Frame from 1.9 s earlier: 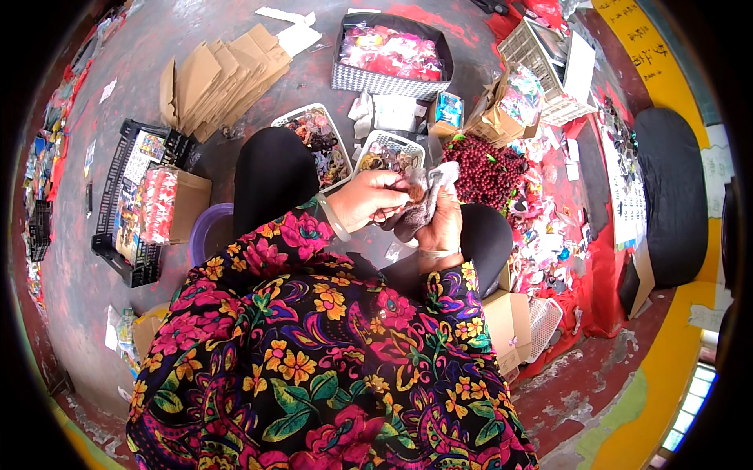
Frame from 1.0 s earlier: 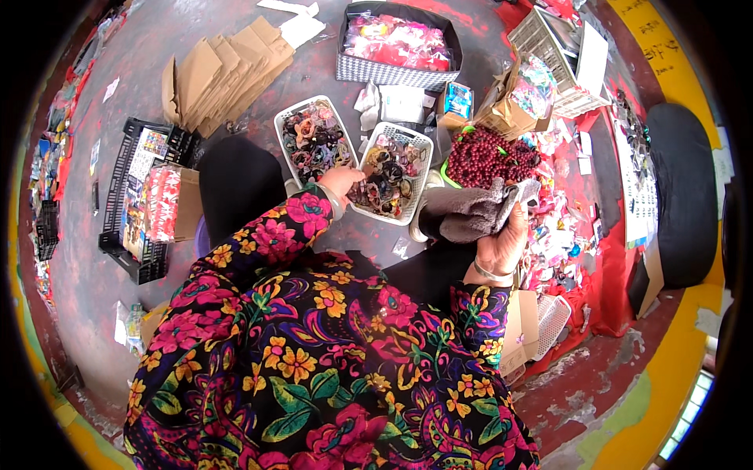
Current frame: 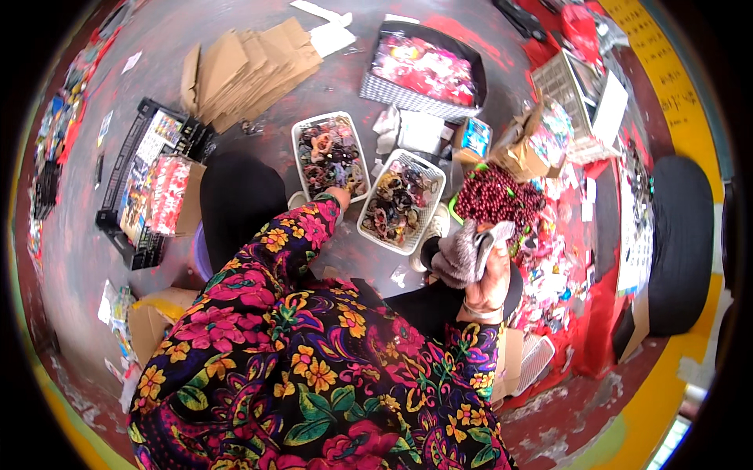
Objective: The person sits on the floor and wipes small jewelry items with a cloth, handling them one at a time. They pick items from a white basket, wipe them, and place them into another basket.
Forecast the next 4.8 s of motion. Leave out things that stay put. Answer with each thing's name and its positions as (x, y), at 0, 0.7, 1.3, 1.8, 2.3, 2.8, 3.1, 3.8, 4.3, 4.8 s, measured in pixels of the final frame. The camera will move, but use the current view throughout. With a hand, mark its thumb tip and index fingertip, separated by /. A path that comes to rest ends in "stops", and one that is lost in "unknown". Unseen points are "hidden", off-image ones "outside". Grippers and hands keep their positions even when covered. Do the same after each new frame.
mauve-grey cloth: (466, 253) (447, 275) (407, 273) (399, 250) (417, 252) (424, 231) (404, 239) (420, 241) (460, 241) (450, 244)
bunch of gold coil and beaded hair ties: hidden hidden hidden hidden (352, 131) (348, 141) (355, 206) (373, 222) (393, 226) (403, 246)
left hand: (353, 200)/(350, 200) (344, 205)/(342, 203) (352, 147)/(348, 135) (360, 143)/(355, 135) (351, 141)/(351, 131) (335, 146)/(358, 129) (341, 158)/(376, 190) (384, 192)/(377, 218) (399, 201)/(401, 215) (423, 229)/(426, 235)
right hand: (499, 245)/(488, 229) (404, 246)/(415, 220) (393, 278)/(402, 251) (397, 267)/(403, 239) (395, 254)/(388, 242) (402, 227)/(402, 227) (375, 233)/(374, 216) (400, 222)/(397, 212) (446, 217)/(446, 207) (428, 232)/(434, 223)

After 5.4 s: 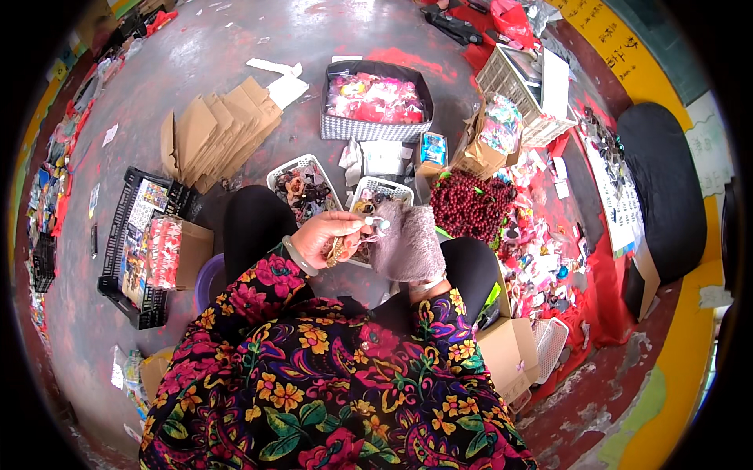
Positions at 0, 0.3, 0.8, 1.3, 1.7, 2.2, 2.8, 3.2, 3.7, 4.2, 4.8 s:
bunch of gold coil and beaded hair ties: (347, 242) (350, 260) (359, 256) (356, 261) (360, 260) (348, 269) (351, 257) (355, 263) (361, 267) (339, 228) (361, 250)
left hand: (359, 223)/(368, 231) (370, 239)/(373, 243) (375, 234)/(382, 241) (375, 236)/(381, 245) (375, 238)/(382, 246) (370, 243)/(378, 246) (366, 237)/(372, 242) (372, 242)/(371, 242) (376, 245)/(379, 247) (338, 205)/(343, 207) (365, 223)/(374, 225)
right hand: (382, 231)/(383, 220) (381, 245)/(382, 236) (386, 229)/(387, 225) (378, 251)/(384, 227) (379, 239)/(384, 223) (375, 244)/(378, 233) (381, 234)/(390, 230) (373, 245)/(376, 234) (378, 246)/(382, 228) (365, 238)/(364, 228) (398, 221)/(395, 221)

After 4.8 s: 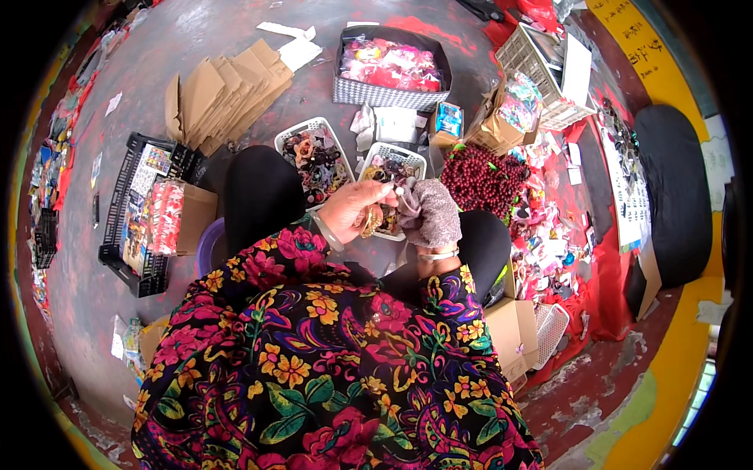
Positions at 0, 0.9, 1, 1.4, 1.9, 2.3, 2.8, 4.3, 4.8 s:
mauve-grey cloth: (429, 214) (415, 218) (416, 219) (424, 219) (423, 215) (417, 214) (412, 220) (412, 220) (407, 223)
bunch of gold coil and beaded hair ties: (375, 216) (373, 215) (374, 220) (375, 228) (370, 222) (372, 218) (372, 222) (369, 234) (372, 233)
left hand: (381, 188)/(390, 190) (382, 193)/(380, 184) (387, 198)/(386, 190) (392, 208)/(394, 202) (385, 198)/(390, 202) (382, 197)/(387, 198) (379, 196)/(383, 193) (386, 212)/(378, 206) (387, 211)/(384, 215)
right hand: (415, 189)/(411, 189) (396, 203)/(394, 189) (399, 206)/(395, 196) (396, 209)/(398, 204) (399, 201)/(401, 195) (382, 212)/(386, 193) (384, 220)/(382, 198) (382, 217)/(386, 204) (385, 221)/(388, 207)

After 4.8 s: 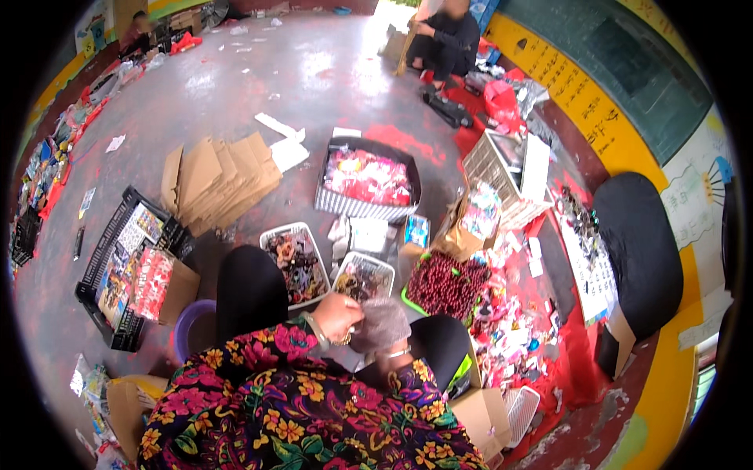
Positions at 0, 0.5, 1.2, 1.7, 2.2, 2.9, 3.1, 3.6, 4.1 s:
mauve-grey cloth: (380, 325) (380, 324) (391, 325) (426, 316) (423, 320) (419, 320) (420, 321) (404, 321) (408, 319)
bunch of gold coil and beaded hair ties: (349, 333) hidden hidden (345, 315) (357, 298) (365, 282) (364, 278) (378, 293) (381, 306)
left hand: (363, 315)/(361, 318) (363, 313)/(357, 315) (367, 339)/(364, 339) (346, 300)/(360, 306) (350, 294)/(363, 282) (361, 279)/(368, 279) (358, 280)/(366, 275) (368, 293)/(378, 298) (377, 307)/(386, 305)
right hand: (361, 323)/(364, 311) (358, 317)/(361, 311) (372, 312)/(376, 310) (444, 293)/(431, 296) (432, 307)/(426, 297) (419, 299)/(417, 309) (409, 297)/(411, 307) (381, 318)/(387, 297) (380, 321)/(386, 305)

